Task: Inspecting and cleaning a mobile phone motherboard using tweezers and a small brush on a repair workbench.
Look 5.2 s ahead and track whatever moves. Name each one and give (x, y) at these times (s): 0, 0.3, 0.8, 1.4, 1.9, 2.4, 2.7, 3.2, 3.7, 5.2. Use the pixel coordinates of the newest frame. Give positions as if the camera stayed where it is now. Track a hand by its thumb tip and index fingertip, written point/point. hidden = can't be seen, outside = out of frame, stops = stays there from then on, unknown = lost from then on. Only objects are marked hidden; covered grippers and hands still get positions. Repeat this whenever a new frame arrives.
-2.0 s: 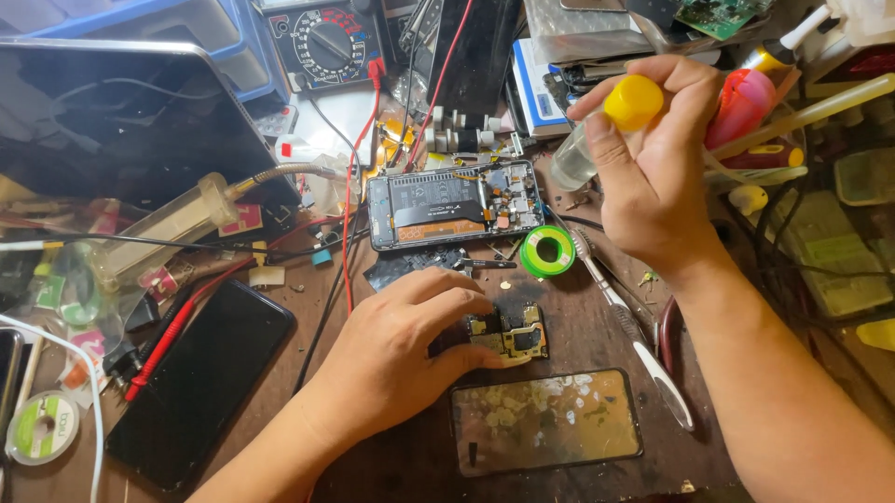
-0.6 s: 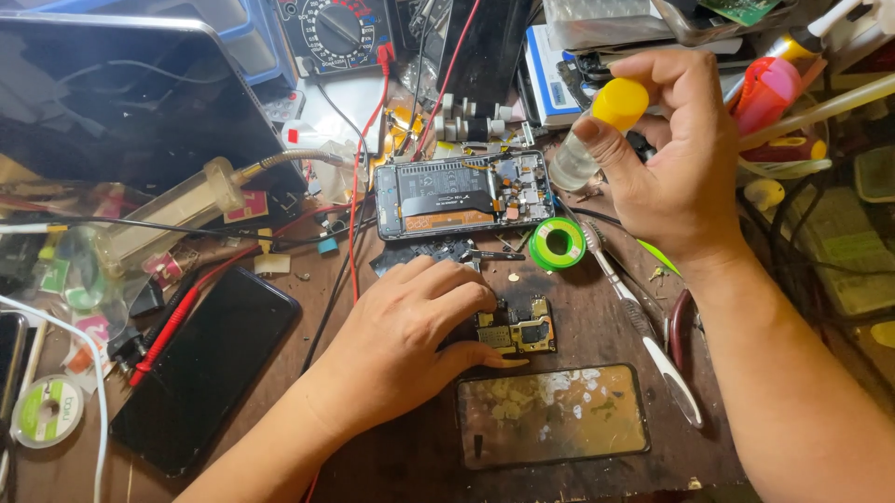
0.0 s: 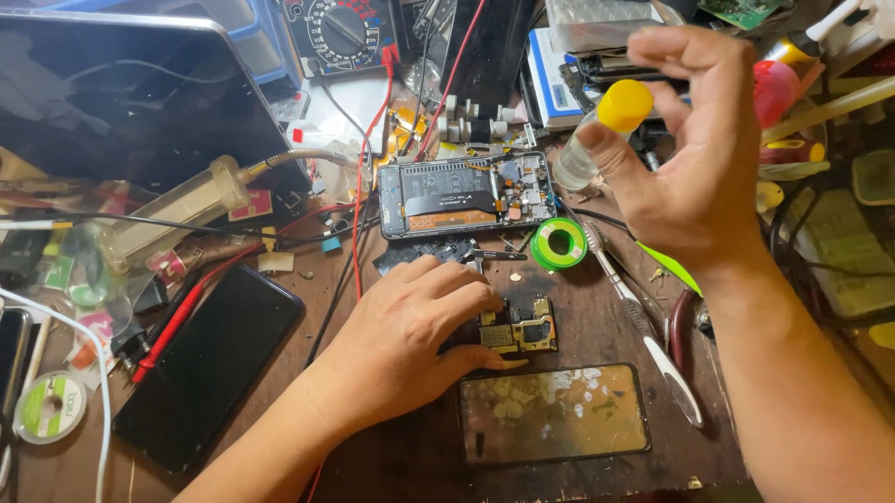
phone motherboard: (517, 327) (517, 313) (513, 308) (516, 316) (529, 318) (518, 299) (519, 295) (523, 297) (521, 304) (519, 293)
white and brown toothbrush: (640, 320) (640, 320) (637, 317) (646, 299) (629, 276) (611, 247) (588, 247) (592, 247) (559, 279) (582, 260)
left hand: (501, 362)/(488, 313) (490, 347)/(481, 300) (497, 352)/(475, 294) (491, 347)/(487, 295) (494, 329)/(506, 311) (488, 298)/(490, 283) (487, 305)/(492, 264) (491, 311)/(499, 266) (502, 319)/(506, 280) (498, 312)/(497, 275)
right hand: (584, 124)/(644, 48) (586, 206)/(618, 151) (611, 318)/(631, 275) (629, 303)/(657, 253) (629, 283)/(609, 270) (608, 251)/(606, 236) (593, 253)/(586, 237) (596, 239)/(600, 241) (553, 277)/(571, 272) (574, 254)/(597, 252)

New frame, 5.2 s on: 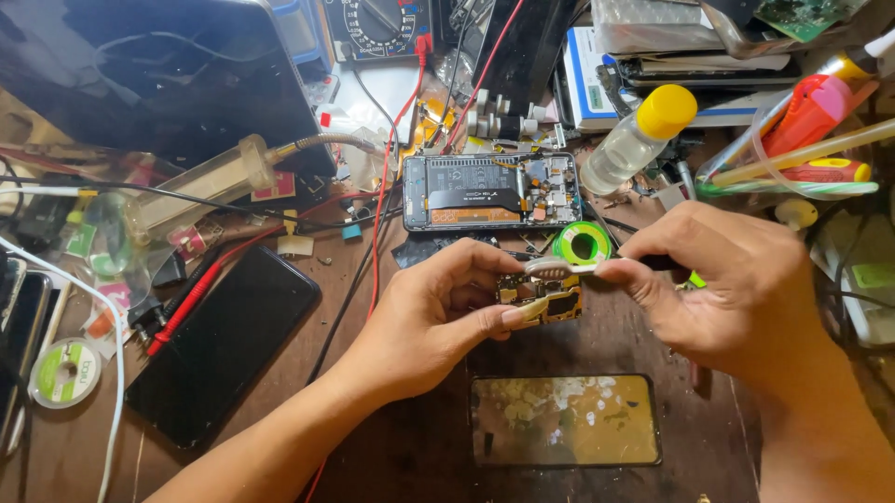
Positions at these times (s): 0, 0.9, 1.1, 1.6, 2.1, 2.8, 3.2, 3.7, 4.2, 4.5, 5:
phone motherboard: (541, 298) (533, 281) (539, 280) (548, 265) (547, 266) (545, 261) (529, 262) (536, 272) stops
white and brown toothbrush: (611, 268) (633, 273) (640, 271) (647, 262) (643, 263) (635, 263) (638, 258) (583, 263) (595, 261) (582, 263) (597, 258)
left hand: (518, 315)/(519, 277) (501, 288)/(514, 248) (486, 259)/(512, 238) (487, 272)/(509, 234) (487, 274)/(509, 237) (500, 291)/(507, 235) (505, 293)/(507, 253) (511, 296)/(518, 259) stops
right hand: (603, 262)/(627, 261) (562, 329)/(564, 243) (566, 323)/(570, 242) (571, 307)/(581, 226) (575, 305)/(579, 229) (576, 303)/(582, 226) (616, 302)/(595, 209) (579, 261)/(594, 260) (593, 263)/(606, 256) (581, 263)/(589, 260) (598, 260)/(608, 256)

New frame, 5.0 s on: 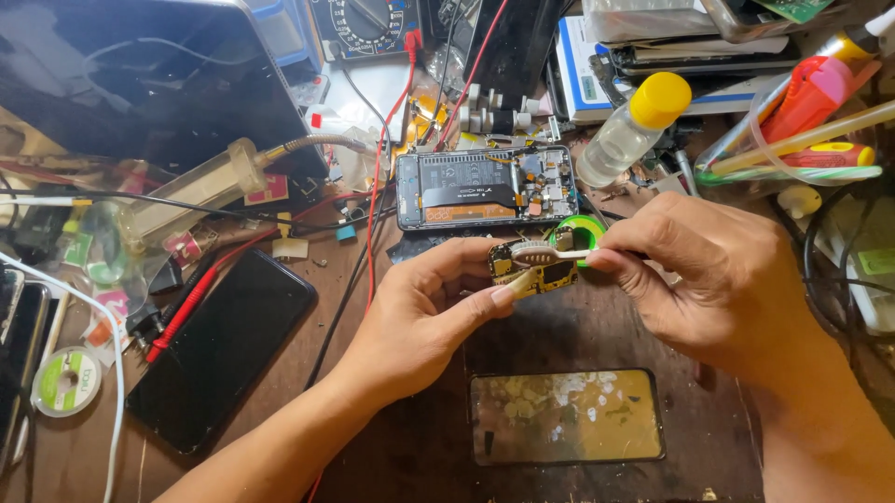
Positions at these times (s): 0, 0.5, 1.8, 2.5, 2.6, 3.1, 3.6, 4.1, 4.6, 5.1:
phone motherboard: (534, 263) (538, 268) (540, 268) (537, 296) (523, 298) (502, 263) (508, 263) stops
white and brown toothbrush: (596, 254) (584, 267) (631, 267) (588, 315) (571, 320) (612, 284) (623, 271) (624, 265) (619, 266) (629, 259)
left hand: (506, 296)/(512, 257) (511, 299)/(518, 257) (503, 294)/(514, 236) (495, 292)/(538, 256) (497, 290)/(543, 257) (457, 244)/(507, 229) (462, 242)/(513, 224) (473, 252)/(510, 234) (470, 246)/(507, 231) (464, 240)/(504, 226)
right hand: (596, 256)/(607, 251) (579, 271)/(588, 258) (568, 311)/(572, 219) (525, 333)/(532, 254) (519, 333)/(522, 266) (540, 301)/(552, 224) (544, 305)/(550, 223) (550, 305)/(554, 225) (548, 304)/(551, 227) (553, 303)/(556, 217)

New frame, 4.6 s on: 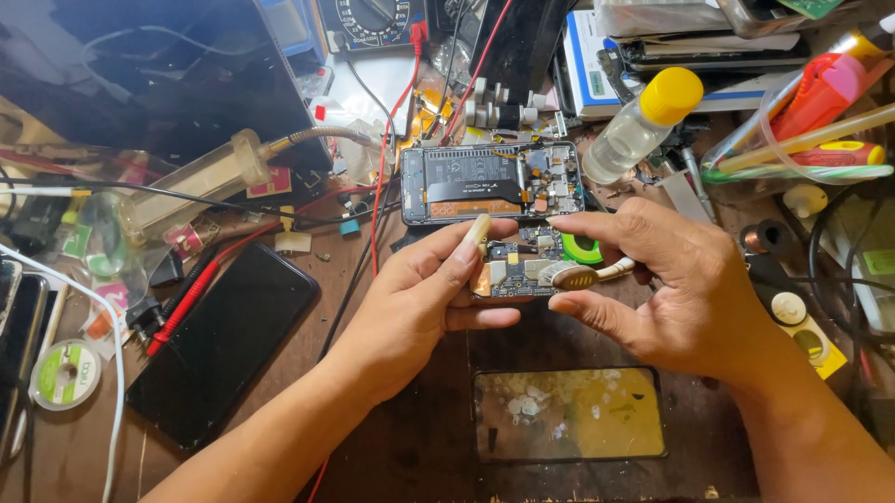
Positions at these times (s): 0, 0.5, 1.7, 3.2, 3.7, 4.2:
phone motherboard: (517, 261) (516, 257) (520, 264) (507, 271) (498, 261) (505, 260)
white and brown toothbrush: (626, 264) (637, 258) (643, 258) (601, 249) (629, 229) (631, 235)
left hand: (476, 243)/(512, 228) (469, 236)/(509, 223) (474, 244)/(512, 232) (508, 287)/(517, 248) (505, 282)/(510, 240) (504, 285)/(509, 242)
right hand: (554, 302)/(558, 224) (559, 301)/(563, 214) (565, 296)/(567, 212) (597, 252)/(596, 240) (628, 229)/(632, 233) (628, 231)/(636, 235)

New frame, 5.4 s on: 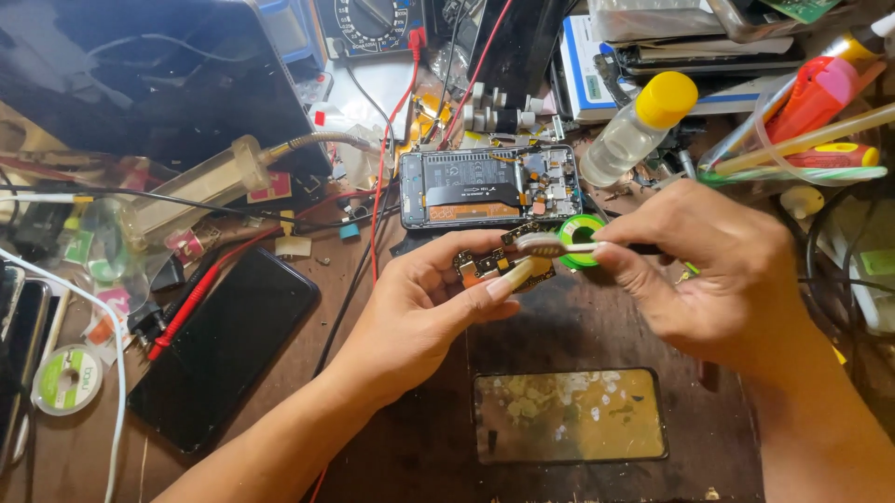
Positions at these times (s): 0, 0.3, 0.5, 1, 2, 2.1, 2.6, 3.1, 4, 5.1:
phone motherboard: (506, 260) (501, 256) (508, 258) (508, 260) (508, 272) (506, 272) (508, 266) (496, 258) (531, 300) (554, 282)
white and brown toothbrush: (603, 247) (626, 231) (600, 248) (620, 248) (598, 261) (615, 249) (636, 243) (637, 274) (665, 290) (665, 290)
left hand: (504, 284)/(510, 244) (500, 282)/(502, 238) (503, 287)/(508, 239) (490, 271)/(510, 236) (475, 251)/(511, 245) (472, 251)/(507, 243) (471, 247)/(504, 258) (459, 245)/(493, 231) (480, 262)/(534, 254) (520, 319)/(512, 244)
right hand: (597, 248)/(603, 244) (624, 226)/(636, 231) (594, 245)/(599, 241) (616, 240)/(627, 238) (594, 255)/(597, 256) (615, 243)/(621, 246) (632, 232)/(639, 236) (629, 266)/(635, 264) (576, 341)/(585, 265) (572, 317)/(600, 256)

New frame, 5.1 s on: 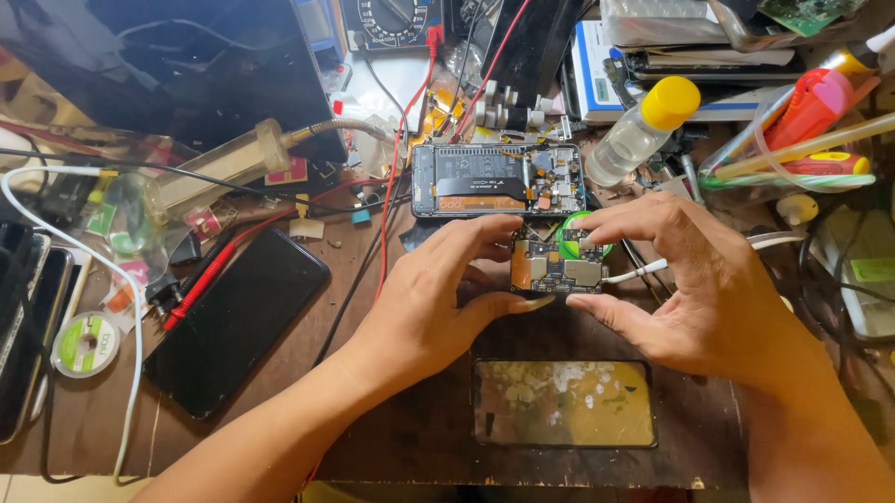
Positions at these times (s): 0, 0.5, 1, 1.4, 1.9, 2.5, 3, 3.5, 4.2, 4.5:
phone motherboard: (557, 261) (546, 260) (547, 261) (534, 282) (526, 289) stops
left hand: (521, 300)/(518, 228) (513, 291)/(510, 231) (523, 291)/(515, 210) (390, 172)/(411, 195) (396, 171)/(418, 198) (402, 174)/(423, 199) (495, 242)/(484, 263) (485, 232)/(476, 252) (493, 238)/(482, 259) (493, 239)/(481, 261)
right hand: (571, 300)/(600, 240) (570, 298)/(588, 238) (570, 295)/(581, 253) (558, 322)/(566, 274) (547, 324)/(556, 281) (551, 315)/(566, 284) (582, 269)/(599, 256) (596, 251)/(616, 251) (552, 331)/(567, 283) (555, 323)/(565, 284)

